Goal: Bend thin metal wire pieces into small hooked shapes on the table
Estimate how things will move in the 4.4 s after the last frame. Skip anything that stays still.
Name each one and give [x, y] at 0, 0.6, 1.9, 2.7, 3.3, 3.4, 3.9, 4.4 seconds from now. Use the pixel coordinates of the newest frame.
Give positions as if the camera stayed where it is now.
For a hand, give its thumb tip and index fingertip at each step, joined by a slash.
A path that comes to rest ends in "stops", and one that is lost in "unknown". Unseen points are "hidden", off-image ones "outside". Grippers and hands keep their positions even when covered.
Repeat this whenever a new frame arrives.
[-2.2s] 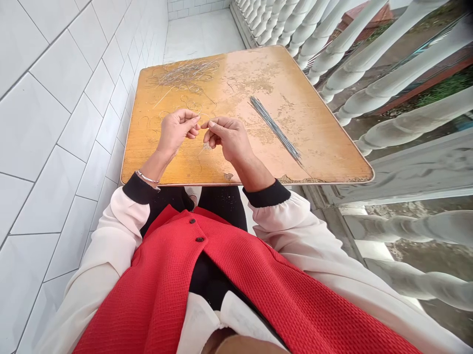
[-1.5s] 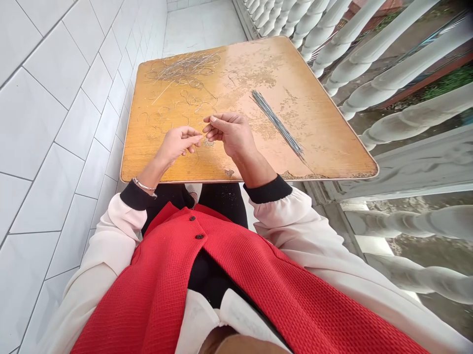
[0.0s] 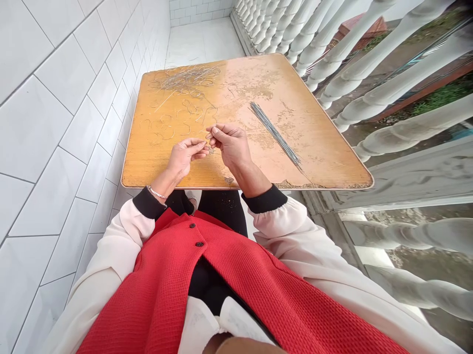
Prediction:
thin metal wire piece: [208, 143] [207, 143] [200, 121] [215, 120] [218, 121] [218, 122] [216, 122] [204, 126]
left hand: [205, 143]/[204, 144] [207, 144]/[206, 146] [203, 91]/[200, 105] [217, 122]/[217, 120] [214, 129]/[217, 131] [213, 129]/[219, 130] [215, 124]/[214, 126] [204, 117]/[205, 118]
right hand: [205, 125]/[208, 132] [198, 134]/[201, 139] [204, 115]/[204, 120] [209, 111]/[210, 118] [218, 107]/[216, 110] [218, 109]/[216, 110] [219, 101]/[216, 106] [202, 128]/[205, 134]

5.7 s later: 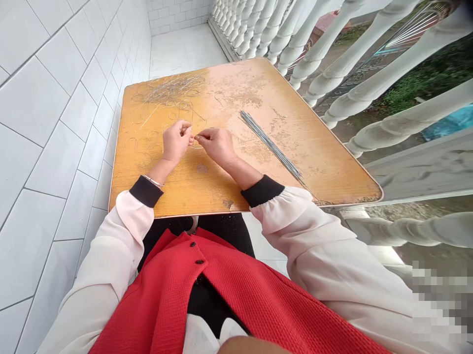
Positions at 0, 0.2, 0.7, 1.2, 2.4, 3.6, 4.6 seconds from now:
thin metal wire piece: [194, 138] [194, 136] [202, 132] [200, 135] [201, 127] stops
left hand: [189, 129]/[192, 127] [189, 128]/[192, 126] [198, 138]/[201, 137] [203, 123]/[198, 118] [194, 121]/[196, 127] [200, 126]/[200, 130] [195, 125]/[198, 126]
right hand: [195, 137]/[196, 145] [195, 136]/[194, 141] [203, 121]/[202, 127] [197, 132]/[200, 139] [204, 125]/[204, 125] [199, 124]/[201, 135] [201, 124]/[198, 130]

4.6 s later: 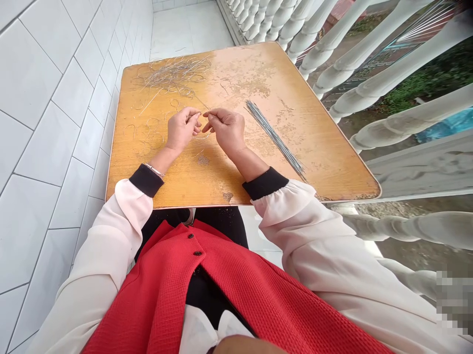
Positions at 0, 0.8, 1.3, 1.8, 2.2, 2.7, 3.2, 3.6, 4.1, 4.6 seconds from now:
thin metal wire piece: [202, 116] [203, 120] [207, 119] [204, 118] [209, 121] [210, 125] [210, 126] [213, 123] [202, 121] [209, 121]
left hand: [198, 113]/[201, 115] [197, 125]/[203, 123] [208, 120]/[212, 124] [200, 115]/[203, 118] [213, 120]/[209, 129] [215, 129]/[218, 131] [210, 133]/[216, 131] [209, 135]/[215, 131] [202, 120]/[206, 117] [201, 129]/[204, 125]
right hand: [205, 112]/[201, 119] [204, 115]/[200, 120] [207, 112]/[204, 122] [206, 114]/[203, 119] [209, 116]/[206, 117] [203, 114]/[202, 119] [205, 111]/[205, 117] [208, 107]/[210, 114] [201, 115]/[200, 116] [213, 110]/[213, 114]

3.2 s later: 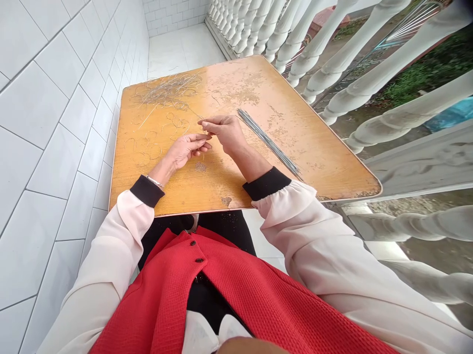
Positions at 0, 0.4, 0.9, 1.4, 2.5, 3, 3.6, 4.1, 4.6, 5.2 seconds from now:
thin metal wire piece: [205, 136] [207, 133] [197, 131] [203, 131] [205, 135] [206, 135] [205, 135] [197, 134] stops
left hand: [205, 142]/[210, 140] [204, 144]/[210, 140] [197, 131]/[200, 127] [196, 139]/[199, 135] [201, 146]/[203, 142] [205, 137]/[203, 136] [202, 137]/[203, 141] [193, 133]/[195, 131] [194, 134]/[194, 136] [194, 130]/[195, 133]
right hand: [198, 123]/[199, 128] [201, 119]/[203, 125] [194, 127]/[194, 128] [206, 121]/[206, 125] [202, 118]/[208, 125] [201, 119]/[206, 131] [204, 121]/[205, 127] [202, 129]/[201, 135] [200, 135]/[191, 136] [198, 135]/[195, 139]

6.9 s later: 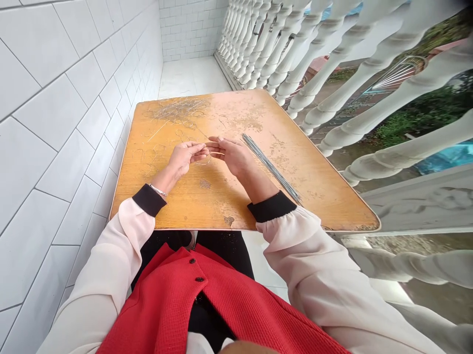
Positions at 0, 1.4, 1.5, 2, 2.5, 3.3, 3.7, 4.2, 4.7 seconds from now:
thin metal wire piece: [206, 148] [207, 141] [207, 142] [208, 143] [209, 142] [211, 141] [211, 142] [211, 146] [214, 142]
left hand: [204, 146]/[204, 147] [201, 137]/[206, 139] [201, 137]/[206, 139] [205, 137]/[210, 141] [207, 139]/[210, 142] [207, 139]/[210, 139] [206, 139]/[211, 141] [203, 145]/[212, 146] unknown

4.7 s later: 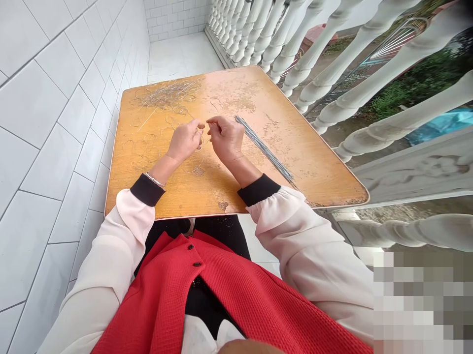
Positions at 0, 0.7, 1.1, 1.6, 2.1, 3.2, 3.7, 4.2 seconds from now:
thin metal wire piece: [205, 128] [203, 131] [202, 130] [201, 128] [212, 133] [210, 143] [214, 139] [205, 122]
right hand: [211, 123]/[205, 125] [206, 118]/[204, 119] [203, 119]/[204, 127] [202, 119]/[202, 127] [217, 121]/[214, 122] [209, 137]/[208, 138] unknown

